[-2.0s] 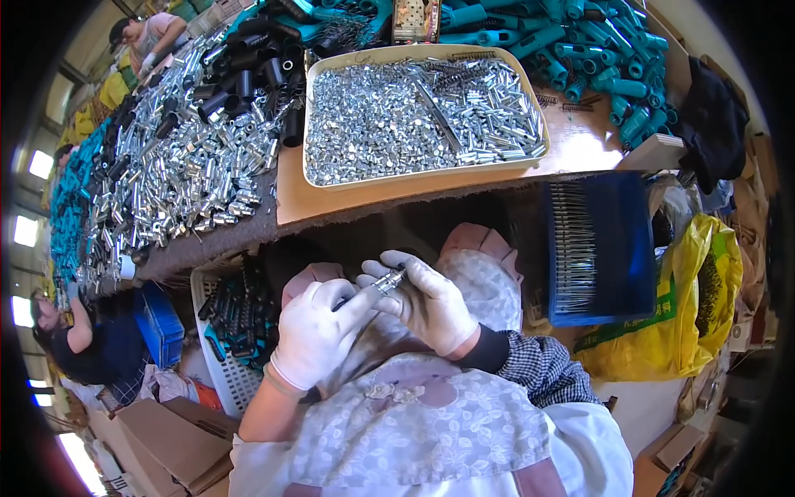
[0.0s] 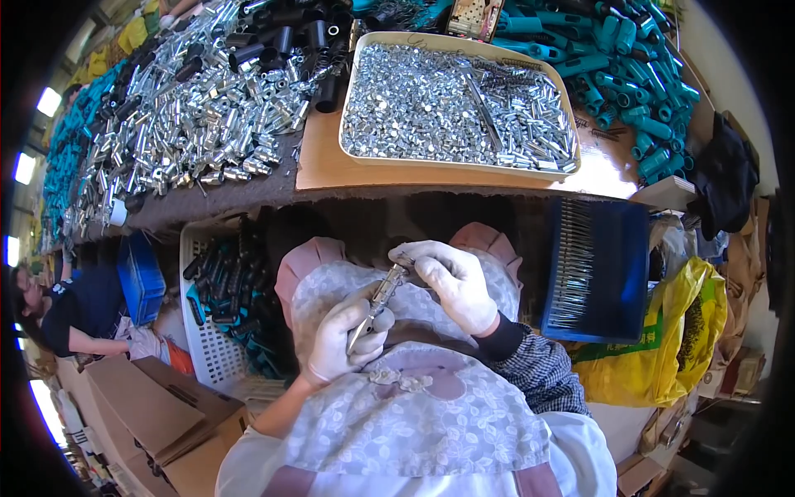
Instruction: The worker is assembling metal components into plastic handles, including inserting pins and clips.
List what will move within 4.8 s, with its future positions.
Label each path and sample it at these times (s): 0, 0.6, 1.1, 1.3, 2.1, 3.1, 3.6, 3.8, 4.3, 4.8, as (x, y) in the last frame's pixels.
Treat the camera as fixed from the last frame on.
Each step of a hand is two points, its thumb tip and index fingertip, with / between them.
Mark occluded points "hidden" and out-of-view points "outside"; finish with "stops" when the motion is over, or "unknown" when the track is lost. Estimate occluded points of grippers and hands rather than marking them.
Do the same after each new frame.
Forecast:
metal rod and valve assembly: (379, 302) (370, 293) (375, 283) (374, 284) (390, 280) (379, 303) (376, 304) (375, 303) (377, 311) (385, 284)
left hand: (358, 302)/(389, 287) (360, 289)/(375, 280) (372, 303)/(378, 274) (372, 301)/(380, 270) (369, 314)/(387, 283) (360, 312)/(387, 285) (352, 309)/(385, 290) (357, 309)/(386, 289) (367, 305)/(386, 289) (389, 299)/(382, 273)
right hand: (422, 261)/(402, 255) (403, 254)/(384, 251) (406, 254)/(382, 251) (407, 256)/(383, 252) (413, 258)/(391, 252) (408, 254)/(388, 259) (403, 259)/(382, 262) (398, 261)/(379, 264) (405, 261)/(390, 262) (417, 249)/(399, 246)

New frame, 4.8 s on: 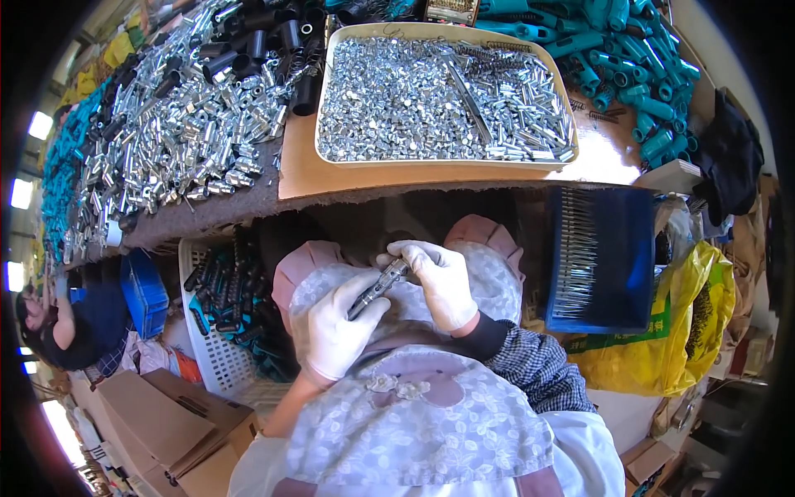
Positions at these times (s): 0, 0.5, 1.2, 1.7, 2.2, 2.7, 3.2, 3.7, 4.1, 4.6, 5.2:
metal rod and valve assembly: (378, 288) (385, 283) (399, 290) (398, 283) (390, 283) (379, 281) (382, 283) (384, 298) (377, 320) (366, 337) hidden
teal slotted plastic barrel: hidden hidden hidden hidden hidden hidden hidden (469, 246) (439, 303) (413, 322) (422, 304)
left hand: (383, 303)/(373, 278) (384, 304)/(376, 274) (399, 309)/(394, 277) (393, 303)/(393, 274) (387, 304)/(378, 274) (378, 300)/(372, 276) (380, 299)/(379, 277) (383, 311)/(384, 278) (396, 334)/(392, 293) (400, 356)/(406, 305) (413, 332)/(417, 288)
right hand: (409, 250)/(390, 248) (440, 246)/(415, 236) (437, 285)/(417, 259) (443, 280)/(431, 258) (665, 59)/(659, 43) (548, 33)/(538, 29) (577, 44)/(577, 43) (489, 260)/(467, 224) (456, 313)/(449, 289) (423, 327)/(409, 290) (502, 140)/(503, 137)

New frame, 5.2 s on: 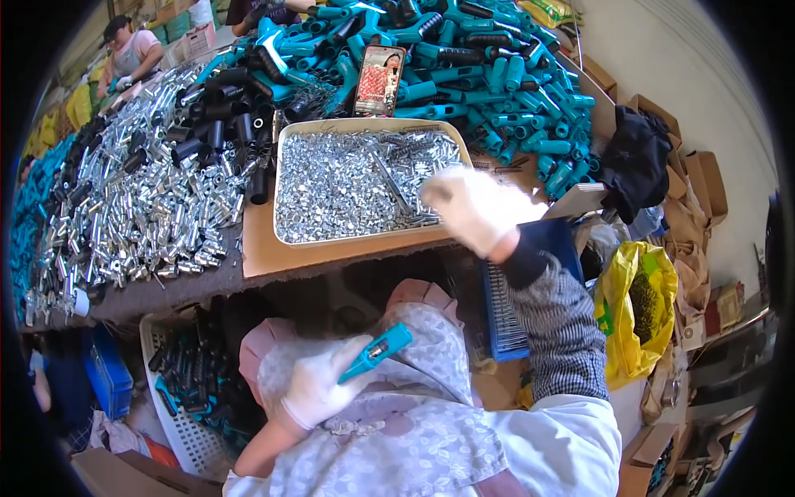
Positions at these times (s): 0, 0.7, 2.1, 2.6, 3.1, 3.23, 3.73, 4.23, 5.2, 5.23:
teal slotted plastic barrel: (376, 353) (337, 352) (356, 354) (352, 356) (355, 366) (357, 366) (351, 348) (355, 350) (344, 344) (343, 343)
small metal pin: hidden hidden (350, 330) (361, 344) hidden hidden hidden hidden hidden hidden
left hand: (373, 378)/(369, 339) (340, 376)/(329, 342) (356, 370)/(350, 346) (357, 370)/(350, 342) (359, 376)/(353, 354) (361, 378)/(358, 353) (350, 367)/(340, 338) (357, 368)/(345, 339) (349, 357)/(329, 303) (352, 359)/(330, 306)
right hand: (421, 210)/(421, 207) (415, 222)/(411, 218) (356, 320)/(349, 323) (370, 339)/(364, 333) (370, 359)/(373, 346) (371, 364)/(377, 348) (356, 199)/(355, 191) (368, 175)/(367, 170) (360, 352)/(346, 328) (359, 350)/(346, 328)

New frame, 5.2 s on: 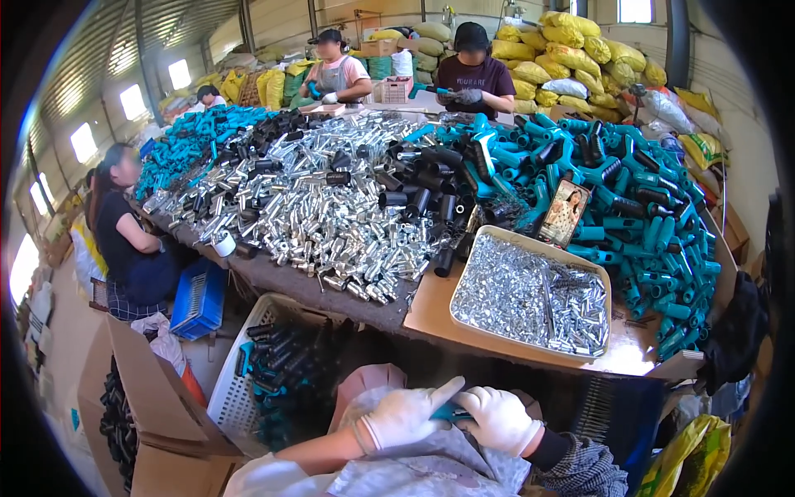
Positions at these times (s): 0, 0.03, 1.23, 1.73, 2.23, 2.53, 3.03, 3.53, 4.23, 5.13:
teal slotted plastic barrel: (450, 413) (449, 411) (450, 402) (466, 404) (465, 416) (461, 398) (458, 390) (463, 383) (462, 397) (385, 364)
left hand: (447, 424)/(459, 377) (449, 426)/(457, 379) (425, 418)/(440, 390) (435, 418)/(457, 394) (447, 435)/(457, 409) (450, 420)/(450, 394) (442, 406)/(450, 388) (449, 407)/(453, 386) (446, 410)/(457, 399) (359, 375)/(394, 376)
right hand: (457, 424)/(458, 402) (457, 423)/(458, 401) (470, 414)/(467, 389) (471, 411)/(476, 394) (526, 302)/(531, 301) (538, 303)/(540, 301) (491, 390)/(490, 380) (460, 399)/(467, 400) (458, 402)/(458, 386) (403, 215)/(416, 208)

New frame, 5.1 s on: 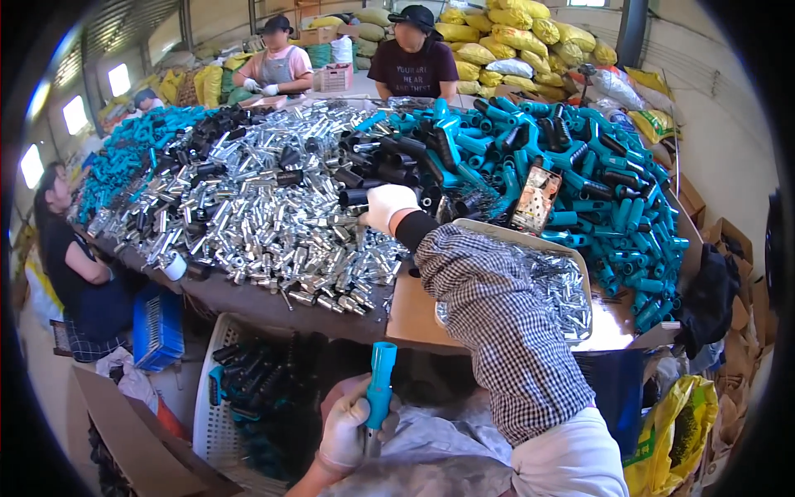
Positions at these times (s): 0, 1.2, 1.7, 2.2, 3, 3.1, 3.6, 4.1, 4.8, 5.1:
metal rod and valve assembly: (370, 445) (436, 460) hidden hidden hidden hidden hidden hidden hidden hidden
teal slotted plastic barrel: (380, 385) (465, 427) (453, 447) (454, 429) (472, 424) (467, 423) (465, 417) (461, 403) (463, 407) (448, 423)
black grip sleeve: (355, 198) (493, 392) (470, 418) (462, 416) (479, 412) (475, 411) (480, 412) (469, 398) (477, 401) (466, 414)
dark coil spring: hidden hidden hidden hidden (605, 307) (596, 314) (555, 344) (492, 380) (513, 382) hidden
teal and black pistol-grip handle: hidden hidden hidden hidden hidden hidden hidden (632, 207) (568, 343) (527, 372)
left hand: (359, 405)/(389, 393) (462, 422)/(459, 418) (479, 427)/(476, 409) (467, 437)/(451, 417) (488, 427)/(471, 421) (486, 429)/(465, 415) (478, 432)/(473, 397) (483, 420)/(461, 386) (480, 425)/(473, 390) (462, 439)/(461, 397)
right hand: (365, 214)/(378, 205) (513, 390)/(505, 381) (475, 428)/(475, 400) (596, 295)/(596, 288) (607, 307)/(608, 301) (584, 333)/(580, 323) (503, 400)/(500, 384) (623, 212)/(640, 208) (553, 371)/(533, 352) (489, 424)/(483, 390)

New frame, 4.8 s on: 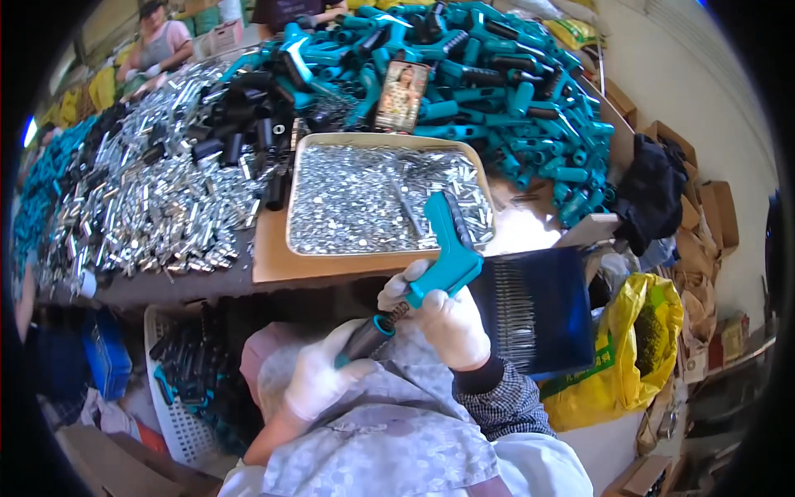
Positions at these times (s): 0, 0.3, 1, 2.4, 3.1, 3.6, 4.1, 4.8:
metal rod and valve assembly: hidden hidden hidden (102, 296) (132, 319) (137, 318) (208, 259) (335, 297)
teal slotted plastic barrel: (354, 349) (337, 372) (318, 395) (171, 325) (184, 336) (187, 333) (245, 299) (352, 329)
black grip sleeve: (368, 339) (354, 358) (341, 387) (209, 331) (230, 344) (227, 340) (283, 336) (363, 352)
teal and black pistol-grip handle: (452, 255) (404, 300) (409, 349) (308, 333) (302, 358) (318, 342) (334, 380) (374, 370)
left hand: (377, 368)/(363, 327) (364, 386)/(351, 337) (344, 410)/(348, 367) (120, 277)/(140, 306) (138, 299)/(147, 315) (146, 301)/(152, 301) (201, 266)/(222, 245) (197, 229)/(189, 213)
right hand: (434, 295)/(411, 273) (372, 370)/(360, 329) (394, 388)/(362, 373) (385, 318)/(319, 337) (348, 370)/(327, 360) (349, 413)/(316, 393) (332, 359)/(335, 361) (341, 349)/(330, 328)

